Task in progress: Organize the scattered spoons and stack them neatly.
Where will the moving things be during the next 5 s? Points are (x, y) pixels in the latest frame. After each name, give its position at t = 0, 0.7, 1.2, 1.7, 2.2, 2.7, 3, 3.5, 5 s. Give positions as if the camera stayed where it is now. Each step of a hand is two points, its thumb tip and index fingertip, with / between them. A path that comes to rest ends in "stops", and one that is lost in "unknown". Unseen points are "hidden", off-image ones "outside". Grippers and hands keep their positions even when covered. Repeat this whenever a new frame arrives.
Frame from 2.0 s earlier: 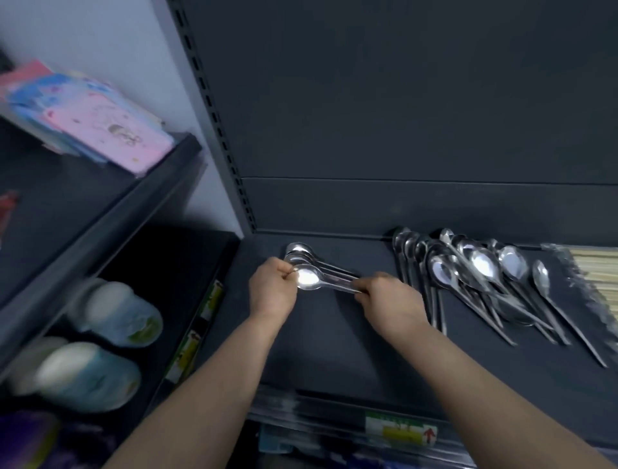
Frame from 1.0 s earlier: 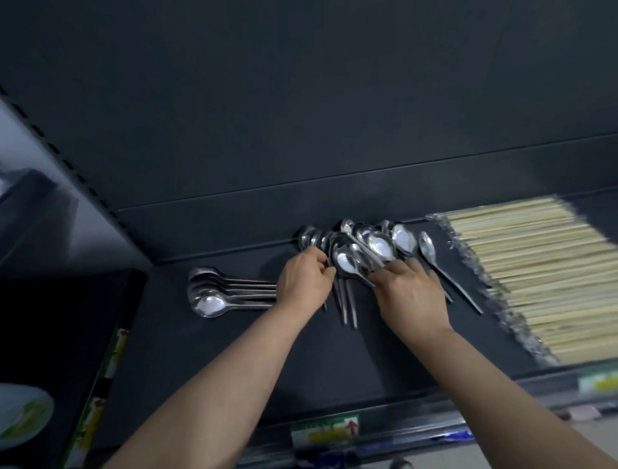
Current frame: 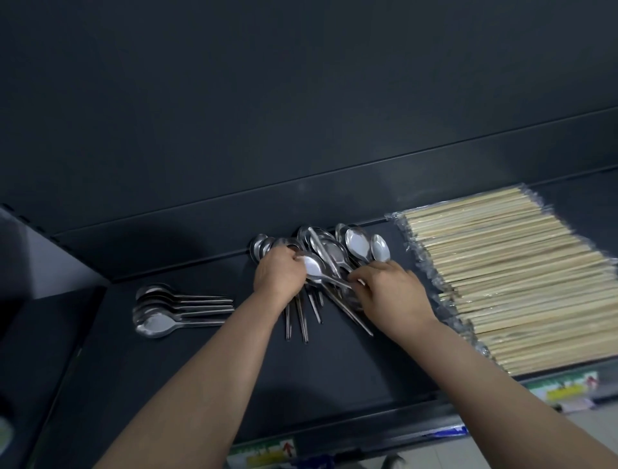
stack of nested steel spoons: (174, 300) (174, 300) (174, 300) (174, 300) (174, 300) (174, 300) (174, 300) (197, 306) (174, 307)
small bunch of steel spoons: (323, 277) (403, 264) (399, 267) (389, 268) (358, 267) (218, 303) (166, 332) (183, 334) (175, 334)
left hand: (296, 259)/(299, 268) (354, 290)/(366, 279) (337, 289)/(352, 278) (329, 251)/(314, 244) (331, 237)/(329, 241) (202, 294)/(200, 298) (149, 330)/(139, 333) (158, 314)/(153, 309) (352, 304)/(360, 287)
right hand: (355, 279)/(348, 273) (406, 263)/(405, 268) (402, 269)/(398, 282) (392, 275)/(385, 281) (368, 263)/(357, 268) (250, 313)/(242, 306) (212, 329)/(194, 322) (233, 352)/(220, 345) (400, 264)/(395, 268)

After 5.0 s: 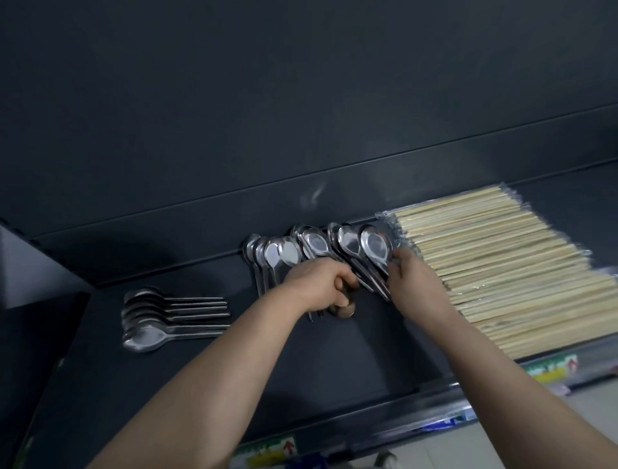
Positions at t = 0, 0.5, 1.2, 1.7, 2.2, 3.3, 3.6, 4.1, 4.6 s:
small bunch of steel spoons: (383, 257) (387, 262) (353, 263) (285, 273) (182, 338) (162, 338) stops
small bunch of steel spoons: hidden hidden hidden hidden (267, 271) (267, 271) (267, 271) (280, 271) (298, 257)
left hand: (348, 300)/(354, 283) (335, 288)/(354, 287) (332, 252)/(335, 249) (268, 266)/(267, 264) (144, 337)/(141, 337) (211, 303)/(210, 296) (255, 268)/(235, 256) (273, 253)/(265, 265) (288, 241)/(293, 248)
right hand: (394, 260)/(389, 263) (396, 266)/(391, 263) (376, 264)/(369, 265) (292, 280)/(291, 281) (189, 336)/(184, 333) (260, 325)/(252, 320) (316, 298)/(307, 292) (330, 288)/(317, 276) (304, 269)/(297, 267)

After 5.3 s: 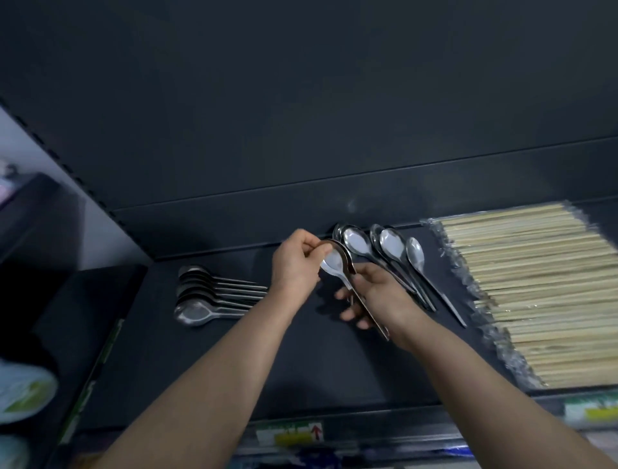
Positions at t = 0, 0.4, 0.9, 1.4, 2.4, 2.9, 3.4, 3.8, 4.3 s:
small bunch of steel spoons: (346, 276) (250, 311) (209, 320) stops
small bunch of steel spoons: (367, 252) (367, 252) (367, 252) (367, 252) (363, 262) (348, 269) (360, 286) (360, 317) (355, 320)
left hand: (328, 244)/(322, 248) (228, 298)/(228, 300) (183, 312)/(173, 308) (241, 294)/(242, 287) (342, 247)/(340, 256) (330, 250)/(335, 254) (337, 252)/(341, 255) (350, 257)/(341, 269) (360, 304)/(336, 290)
right hand: (352, 273)/(339, 272) (271, 313)/(268, 307) (255, 319)/(244, 315) (312, 330)/(300, 323) (407, 287)/(391, 276) (353, 273)/(355, 275) (372, 276)/(361, 278) (399, 286)/(385, 283) (399, 290)/(386, 273)

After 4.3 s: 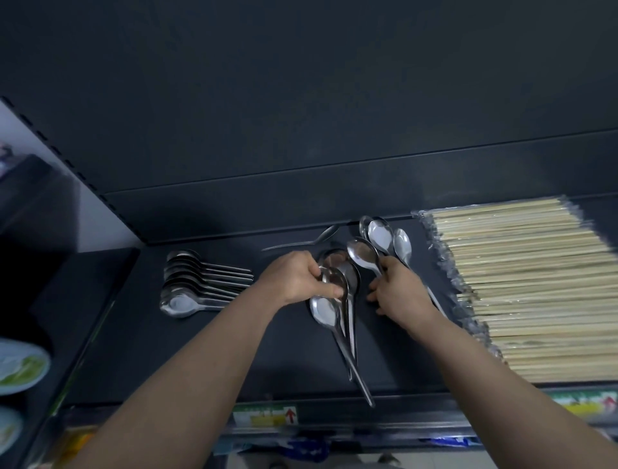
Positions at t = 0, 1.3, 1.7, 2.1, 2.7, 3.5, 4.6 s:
small bunch of steel spoons: (338, 309) (282, 269) (200, 309) (196, 315) (190, 319) stops
small bunch of steel spoons: (384, 246) (384, 246) (384, 246) (384, 246) (384, 246) (405, 249) (429, 260)
left hand: (342, 294)/(321, 279) (261, 254)/(258, 252) (166, 307)/(165, 309) (162, 296)/(155, 290) (305, 272)/(298, 263) (348, 263)/(348, 270) (367, 271)/(360, 270)
right hand: (383, 282)/(372, 264) (283, 281)/(279, 284) (225, 317)/(221, 310) (218, 310)/(211, 303) (356, 289)/(347, 281) (417, 262)/(422, 266) (431, 257)/(425, 267)

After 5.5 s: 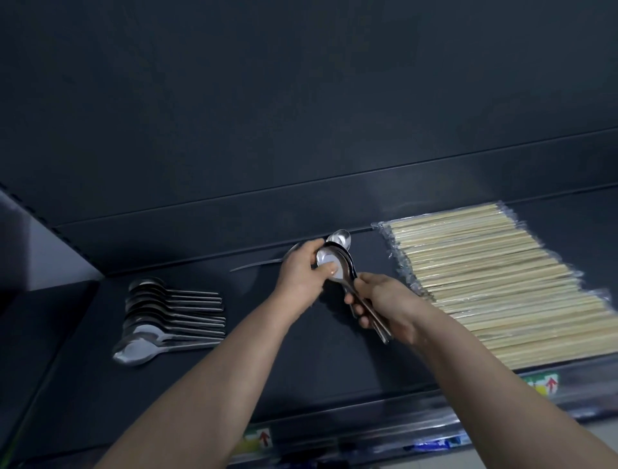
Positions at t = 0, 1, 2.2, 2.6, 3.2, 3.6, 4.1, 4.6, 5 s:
small bunch of steel spoons: (348, 280) (149, 366) (152, 363) (152, 363) (152, 363) (152, 363) (152, 363) hidden hidden
steel spoon: (272, 261) (272, 261) (288, 255) (297, 258) (363, 249) (364, 243) (307, 255) (182, 328) (145, 375)
steel spoon: hidden (291, 295) (336, 260) (341, 263) (366, 249) (367, 241) (307, 252) (159, 339) (106, 395)
steel spoon: (339, 241) (339, 241) (339, 241) (339, 241) (326, 258) (327, 255) (305, 254) (179, 330) (140, 379)
left hand: (336, 264)/(327, 240) (127, 365)/(115, 363) (279, 259)/(278, 261) (297, 259)/(290, 264) (329, 230)/(321, 242) (320, 240)/(321, 245) (311, 252)/(301, 249) (163, 320)/(156, 328) (136, 368)/(114, 367)
right hand: (352, 278)/(341, 287) (180, 363)/(176, 350) (345, 279)/(349, 266) (352, 283)/(349, 288) (368, 261)/(366, 256) (367, 253)/(366, 254) (316, 263)/(309, 276) (200, 328)/(202, 336) (163, 363)/(175, 357)

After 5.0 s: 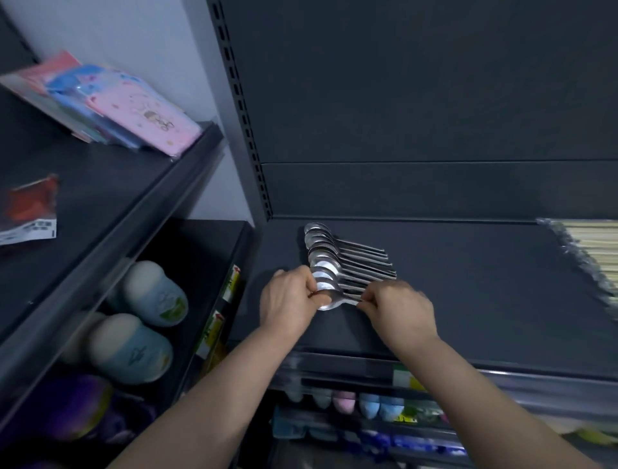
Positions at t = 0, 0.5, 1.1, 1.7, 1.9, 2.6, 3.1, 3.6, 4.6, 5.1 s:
stack of nested steel spoons: (339, 263) (333, 260) (335, 262) (399, 271) (416, 280) (412, 292) (417, 292) (407, 271) stops
left hand: (330, 292)/(314, 286) (329, 288)/(296, 222) (331, 276)/(323, 238) (399, 286)/(388, 257) (408, 287)/(403, 266) (405, 296)/(394, 271) (405, 308)/(403, 261) (398, 280)/(392, 237) (419, 288)/(386, 242) (423, 293)/(389, 247)
right hand: (359, 293)/(364, 292) (339, 287)/(348, 231) (342, 278)/(348, 241) (414, 269)/(419, 256) (432, 282)/(434, 267) (439, 302)/(434, 268) (454, 306)/(446, 267) (438, 287)/(427, 246) (436, 293)/(429, 258) (432, 301)/(428, 262)

